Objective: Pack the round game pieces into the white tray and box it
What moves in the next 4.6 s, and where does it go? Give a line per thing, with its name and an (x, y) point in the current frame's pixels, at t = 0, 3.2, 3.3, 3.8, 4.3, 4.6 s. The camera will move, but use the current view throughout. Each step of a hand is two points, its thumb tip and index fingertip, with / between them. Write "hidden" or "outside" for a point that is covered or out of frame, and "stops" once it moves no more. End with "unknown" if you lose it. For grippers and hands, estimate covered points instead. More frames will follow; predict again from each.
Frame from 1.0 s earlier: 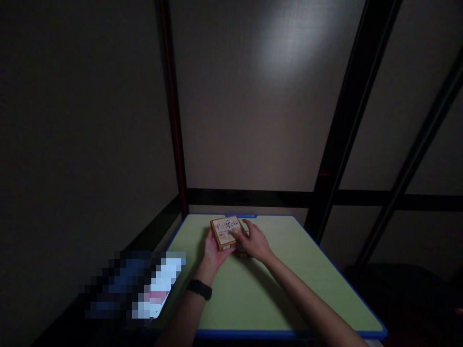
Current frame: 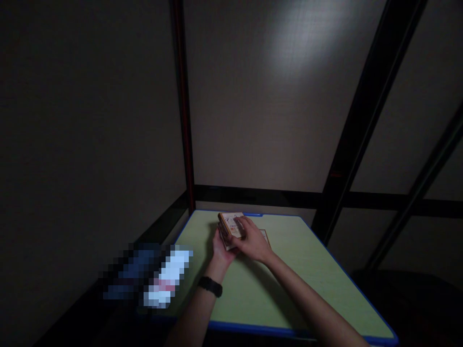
orange printed game box lid: (231, 225) (310, 246) stops
white shallow tray: (230, 243) (221, 217) (221, 218) (218, 219) (204, 211) (202, 217)
bunch of round wooden game pieces: hidden hidden hidden (211, 213) (216, 225) (216, 224)
left hand: (221, 226)/(231, 221) (225, 219)/(218, 210) (226, 220)/(218, 210) (222, 221)/(217, 212) (203, 215)/(203, 210) (195, 215)/(199, 214)

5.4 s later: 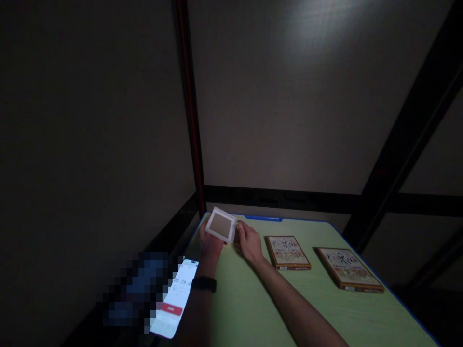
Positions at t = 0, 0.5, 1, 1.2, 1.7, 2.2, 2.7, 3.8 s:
orange printed game box lid: (287, 252) (287, 252) (287, 252) (287, 252) (287, 252) (287, 252) (287, 252) (281, 259)
white shallow tray: (221, 226) (270, 216) (279, 222) (283, 225) stops
right hand: (238, 225)/(234, 222) (280, 218)/(280, 212) unknown

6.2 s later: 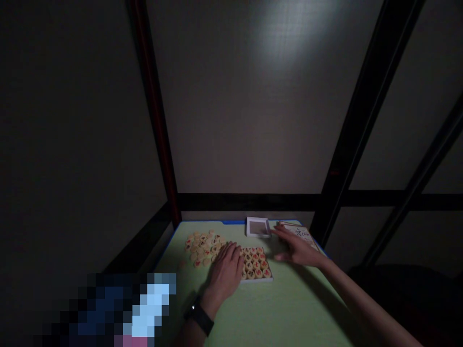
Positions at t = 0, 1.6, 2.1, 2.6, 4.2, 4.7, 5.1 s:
white shallow tray: (254, 264) (198, 239) (195, 235) (205, 233) (190, 233) (183, 233) (184, 237)
bunch of round wooden game pieces: (204, 247) (204, 247) (204, 247) (204, 247) (210, 238) stops
bunch of round wooden game pieces: (255, 263) (198, 236) hidden hidden hidden hidden hidden
left hand: (241, 257)/(242, 248) (182, 234)/(196, 224) (195, 233)/(191, 222) (207, 236)/(203, 225) (188, 240)/(186, 228) (179, 239)/(176, 226) (175, 238)/(180, 227)
right hand: (277, 262)/(268, 231) (198, 260)/(200, 222) unknown

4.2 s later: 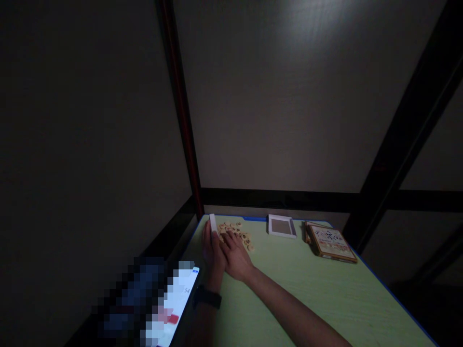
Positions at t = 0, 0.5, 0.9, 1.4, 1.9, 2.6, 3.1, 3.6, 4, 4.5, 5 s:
white shallow tray: (213, 227) (207, 226) (208, 230) (206, 231) (256, 232) (283, 226) stops
left hand: (212, 232)/(209, 221) (204, 231)/(201, 219) (200, 230)/(204, 220) (187, 231)/(201, 220) unknown
right hand: (220, 253)/(216, 240) (217, 261)/(215, 245) (216, 268)/(215, 246) (220, 251)/(216, 245) (268, 236)/(265, 226) (308, 246)/(308, 229) (308, 249)/(305, 237) (250, 254)/(245, 244) (247, 252)/(242, 244) (249, 250)/(243, 244) (239, 260)/(236, 257)

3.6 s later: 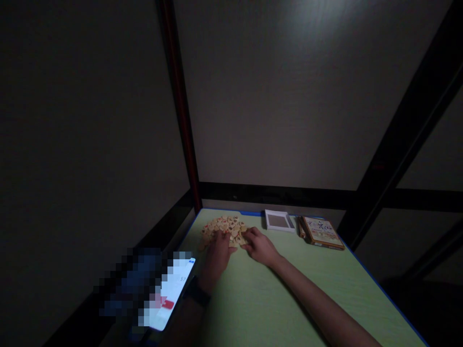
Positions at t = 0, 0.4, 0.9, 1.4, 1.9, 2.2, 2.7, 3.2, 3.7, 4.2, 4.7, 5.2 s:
left hand: (233, 249)/(231, 237) (232, 250)/(235, 244) (226, 241)/(230, 237) (221, 248)/(226, 248) (218, 250)/(227, 241) (221, 246)/(225, 240) (222, 250)/(226, 248) (234, 256)/(235, 249) (229, 254)/(230, 247) (228, 253)/(225, 250) (215, 246)/(215, 243) (212, 246)/(218, 244)
right hand: (245, 247)/(241, 237) (243, 245)/(238, 238) (244, 243)/(239, 237) (234, 252)/(232, 250) (238, 246)/(232, 247) (238, 244)/(233, 249) (250, 242)/(246, 238) (241, 242)/(238, 238) (242, 252)/(241, 251) (246, 243)/(243, 241) (244, 244)/(239, 243) (248, 236)/(245, 239)

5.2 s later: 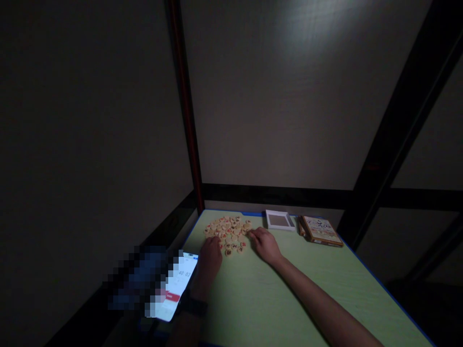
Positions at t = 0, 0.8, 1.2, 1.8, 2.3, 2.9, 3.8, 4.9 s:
left hand: (215, 244)/(220, 243) (211, 249)/(219, 243) (212, 250)/(218, 243) (211, 250)/(216, 245) (214, 245)/(217, 243) (220, 254)/(222, 253) (230, 258)/(225, 252) (216, 247)/(223, 247)
right hand: (251, 235)/(247, 238) (250, 240)/(248, 241) (253, 246)/(250, 248) (251, 240)/(249, 245) (241, 239)/(239, 240) (251, 238)/(244, 237) (239, 240)/(235, 243) (229, 241)/(226, 244)

